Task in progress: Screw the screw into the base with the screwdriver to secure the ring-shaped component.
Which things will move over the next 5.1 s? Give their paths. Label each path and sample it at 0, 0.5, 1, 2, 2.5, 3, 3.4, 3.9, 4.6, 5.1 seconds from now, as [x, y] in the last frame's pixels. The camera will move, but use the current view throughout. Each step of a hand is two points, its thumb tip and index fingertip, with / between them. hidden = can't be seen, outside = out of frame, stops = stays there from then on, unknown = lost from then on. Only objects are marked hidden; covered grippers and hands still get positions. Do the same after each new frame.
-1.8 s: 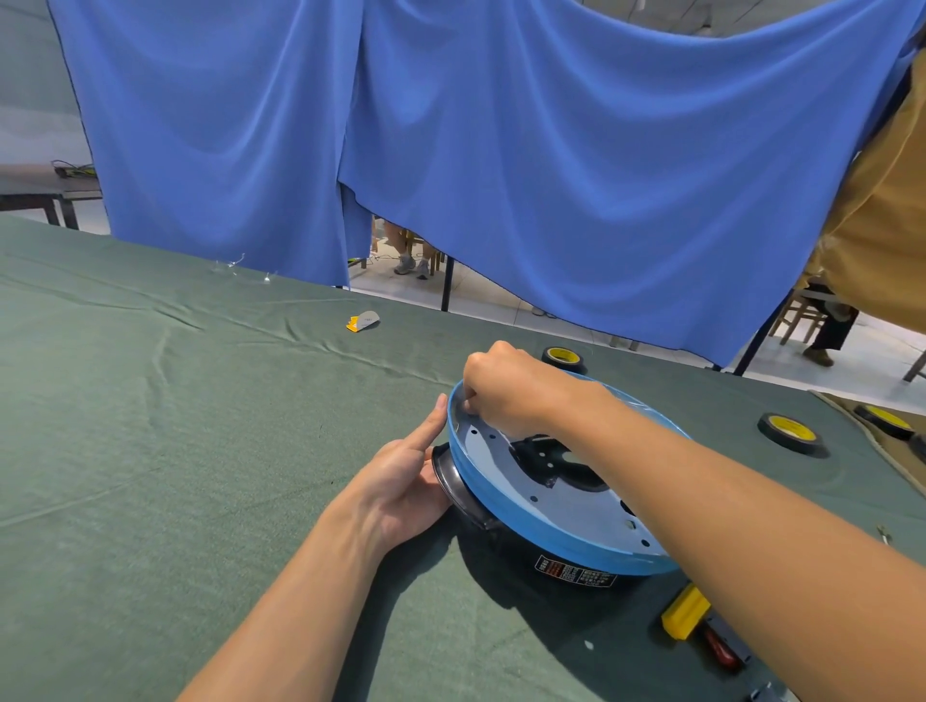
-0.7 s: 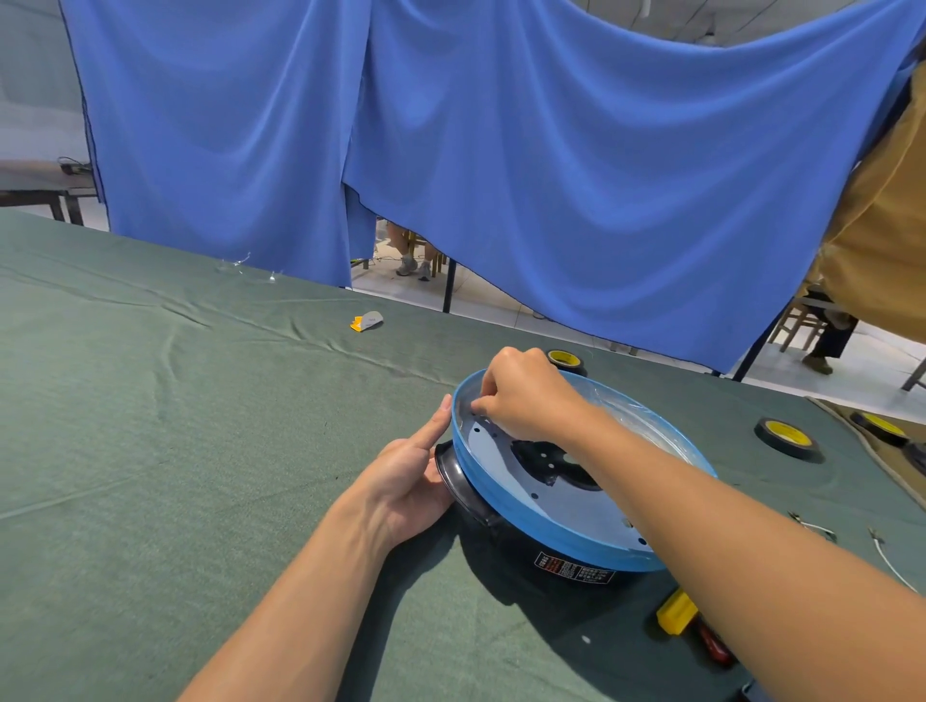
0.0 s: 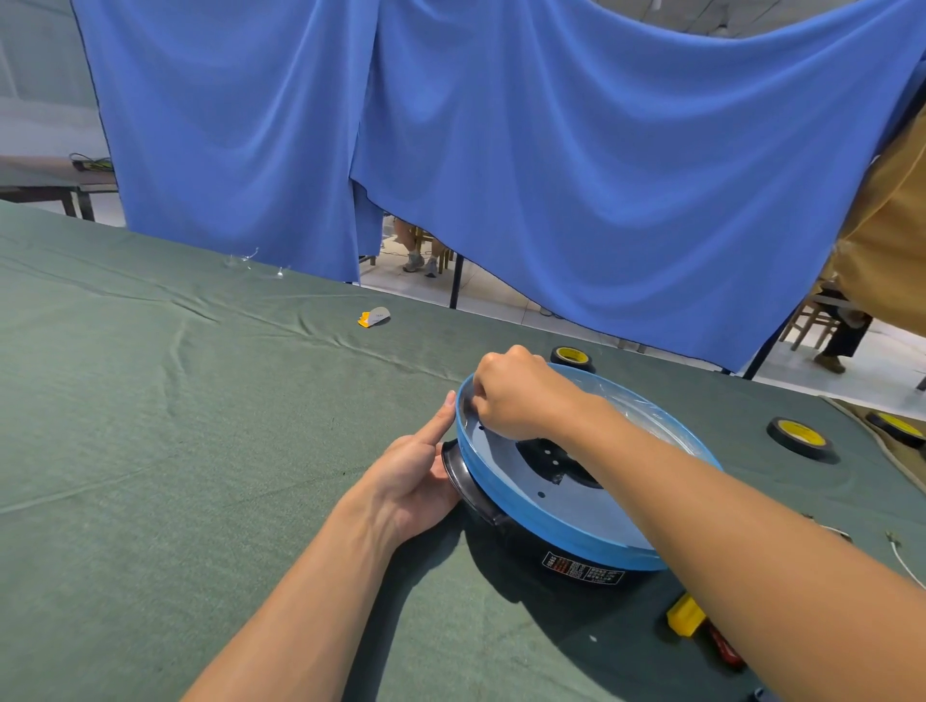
round blue metal pan on black base: [574, 483] [574, 484] [573, 483] [575, 483] [584, 501] [573, 507] [549, 499] [563, 506] [569, 498] [552, 492]
yellow-handled screwdriver: [689, 612] [689, 612] [689, 612] [689, 612] [689, 612] [689, 612] [689, 612] [690, 630] [774, 519] [710, 426]
left hand: [466, 397]/[496, 427] [464, 396]/[499, 425] [465, 397]/[495, 429] [469, 392]/[501, 438] [479, 415]/[477, 479] [469, 454]/[457, 513] [437, 461]/[431, 516] [465, 484]/[449, 527] [479, 481]/[447, 531] [458, 457]/[436, 505]
right hand: [474, 396]/[485, 405] [470, 395]/[479, 398] [483, 404]/[480, 405] [482, 404]/[473, 406] [480, 424]/[472, 444] [540, 423]/[550, 444] [732, 508]/[730, 535] [703, 585]/[724, 552] [781, 527]/[770, 520] [744, 414]/[736, 394]

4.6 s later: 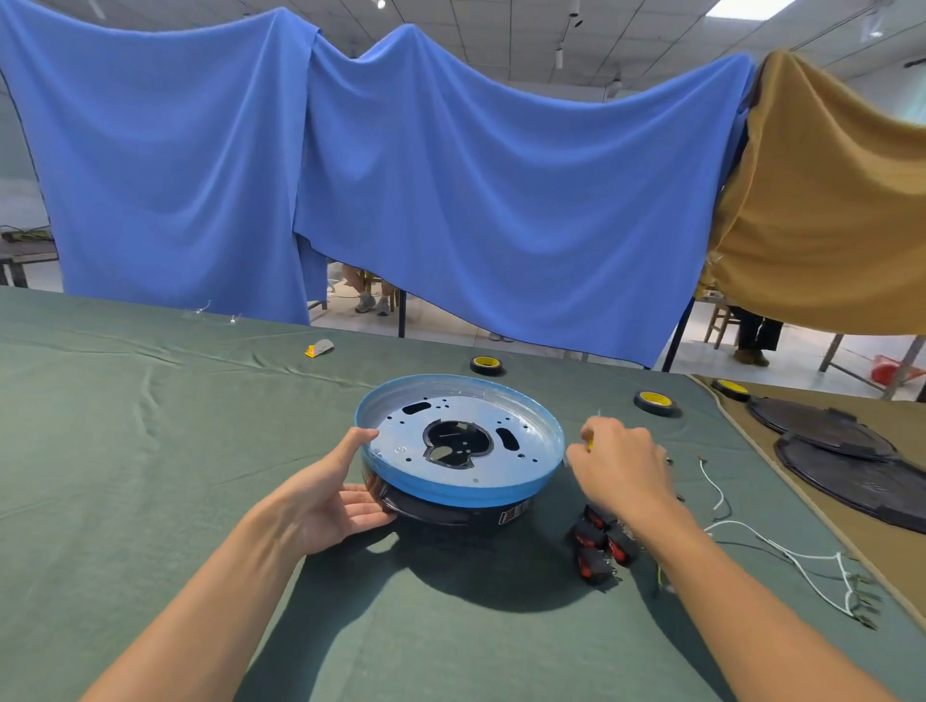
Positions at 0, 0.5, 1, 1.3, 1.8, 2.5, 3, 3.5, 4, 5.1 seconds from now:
round blue metal pan on black base: [459, 449] [450, 448] [474, 471] [468, 469] [470, 467] stops
yellow-handled screwdriver: [590, 441] [536, 383] [444, 364] [405, 367] [396, 371] [399, 378] [397, 382] [395, 387] [393, 389] [405, 386]
left hand: [390, 438]/[378, 488] [375, 426]/[370, 473] [387, 421]/[395, 478] [382, 415]/[387, 480] [385, 420]/[388, 480] [388, 422]/[394, 473] stops
right hand: [588, 442]/[588, 442] [550, 371]/[547, 360] [447, 340]/[445, 326] [401, 345]/[396, 327] [401, 355]/[382, 349] [374, 346]/[418, 351] [387, 362]/[403, 363] [379, 372]/[401, 371] [381, 372]/[386, 367] [411, 361]/[418, 383]

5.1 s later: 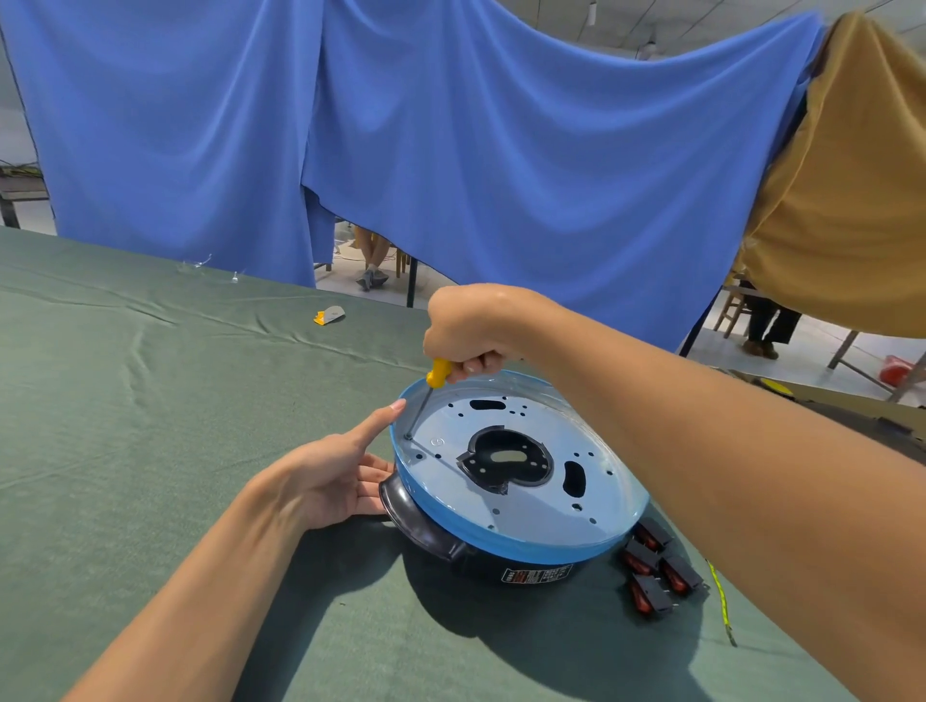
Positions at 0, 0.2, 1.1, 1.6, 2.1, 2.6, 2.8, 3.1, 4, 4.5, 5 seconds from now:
right hand: [447, 343]/[457, 372] [421, 358]/[463, 373] [418, 345]/[445, 353] [423, 338]/[433, 343] [433, 345]/[432, 349] [424, 338]/[435, 332] [433, 364]/[417, 340] [406, 354]/[435, 349] [405, 339]/[426, 345] [428, 343]/[447, 361] [452, 340]/[462, 364]

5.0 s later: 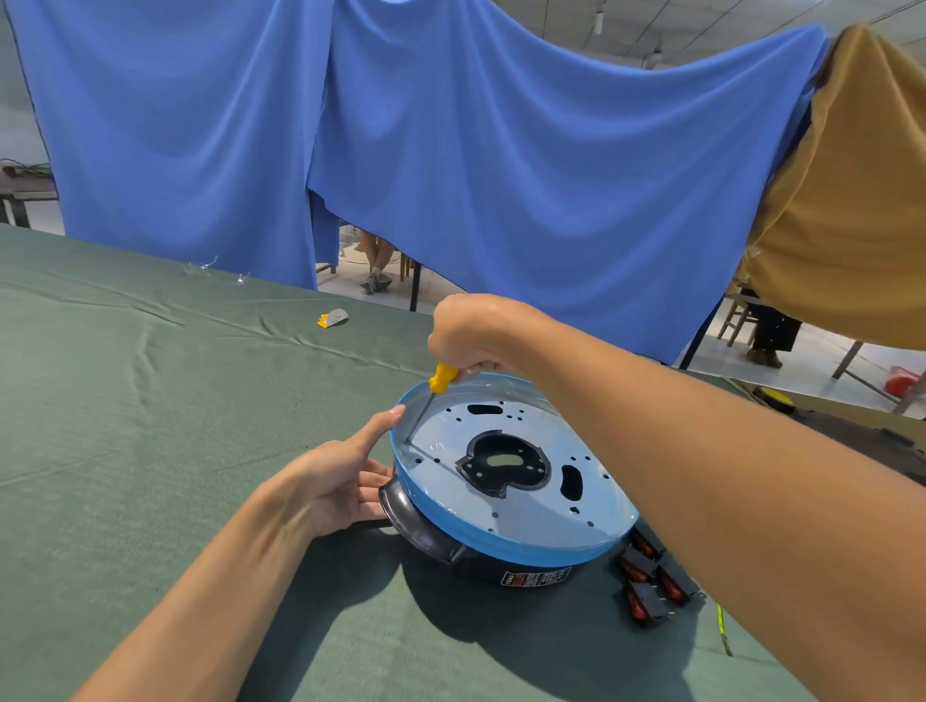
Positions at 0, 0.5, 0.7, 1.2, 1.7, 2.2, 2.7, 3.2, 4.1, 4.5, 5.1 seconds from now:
yellow-handled screwdriver: [443, 378] [428, 372] [426, 367] [432, 376] [427, 388] [413, 411] [414, 421] [402, 419] [411, 423] stops
right hand: [453, 345]/[463, 369] [431, 376]/[429, 369] [425, 374]/[422, 368] [412, 362]/[445, 362] [423, 403]/[435, 410] [408, 432]/[412, 435] [419, 431]/[410, 431] [412, 437]/[414, 436] [416, 440]/[405, 451] [412, 440]/[407, 451] [412, 435]/[410, 439]

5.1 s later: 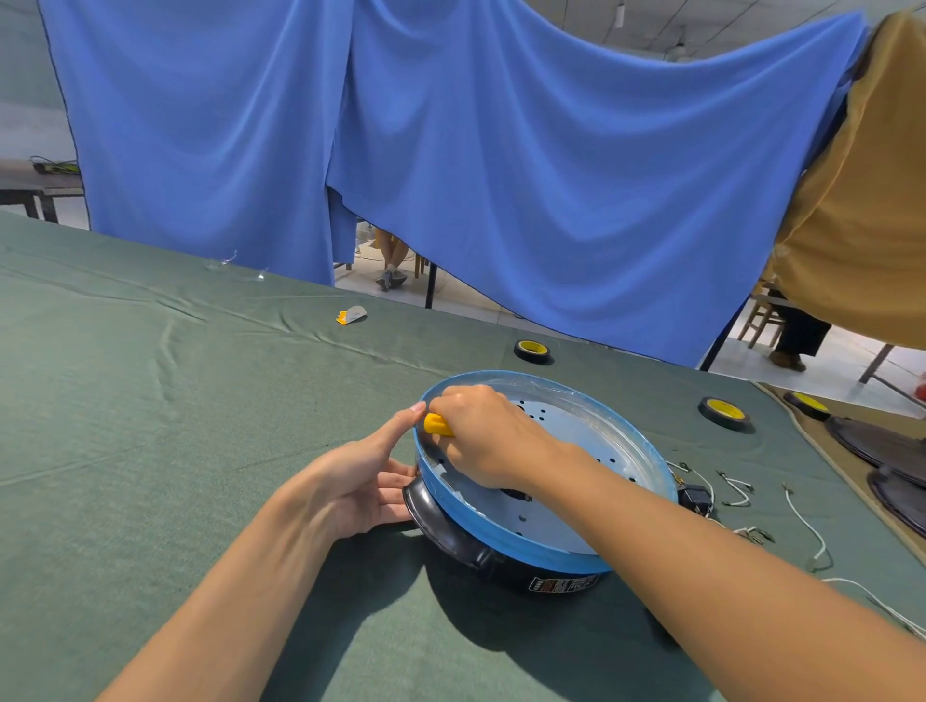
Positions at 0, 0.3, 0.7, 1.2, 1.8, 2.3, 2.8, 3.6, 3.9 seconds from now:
yellow-handled screwdriver: [437, 424] [436, 423] [437, 423] [439, 419] [454, 401] [471, 347] [459, 361] [451, 367] [448, 371]
right hand: [435, 436]/[433, 440] [440, 442]/[436, 454] [442, 441]/[432, 448] [441, 435]/[439, 448] [444, 418]/[440, 423] [452, 302]/[492, 342] [442, 319]/[478, 354] [442, 336]/[445, 333] [435, 329]/[443, 341]

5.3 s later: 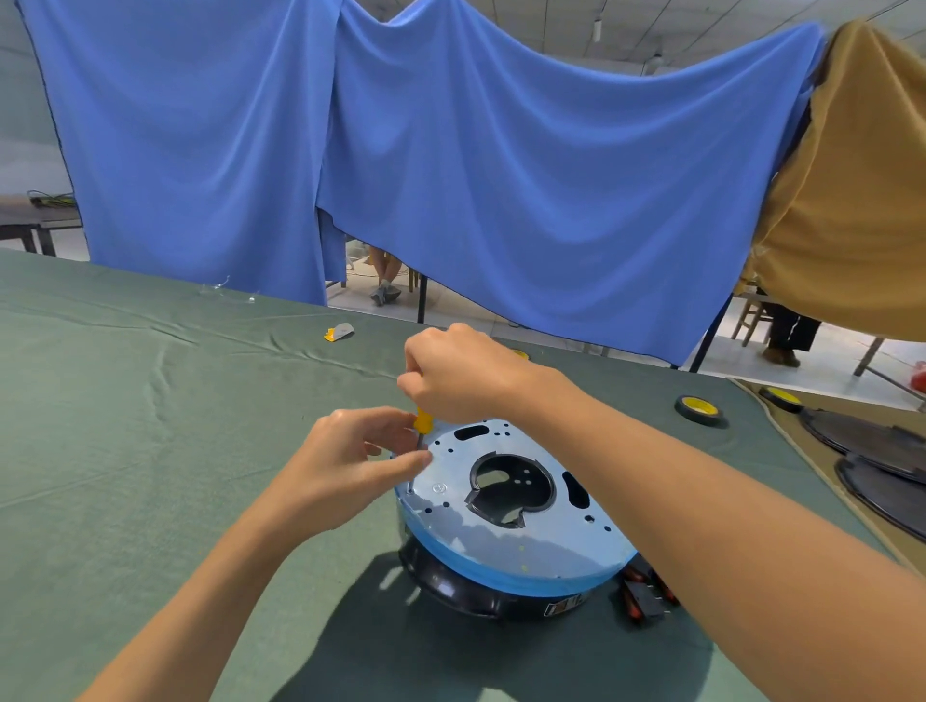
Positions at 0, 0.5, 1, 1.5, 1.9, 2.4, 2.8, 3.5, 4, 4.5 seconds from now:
left hand: [436, 460]/[432, 437] [424, 452]/[430, 451] [417, 444]/[426, 451] [428, 458]/[435, 472] [440, 455]/[437, 461] [422, 433]/[437, 450] [433, 451]/[433, 452] [429, 452]/[428, 444] [428, 454]/[425, 450] [421, 449]/[430, 445]
right hand: [404, 373]/[421, 379] [397, 383]/[437, 386] [404, 394]/[436, 409] [424, 413]/[444, 405] [438, 387]/[450, 417] [402, 398]/[434, 405] [423, 382]/[444, 412] [412, 390]/[455, 411] [388, 382]/[439, 399] [398, 395]/[437, 397]

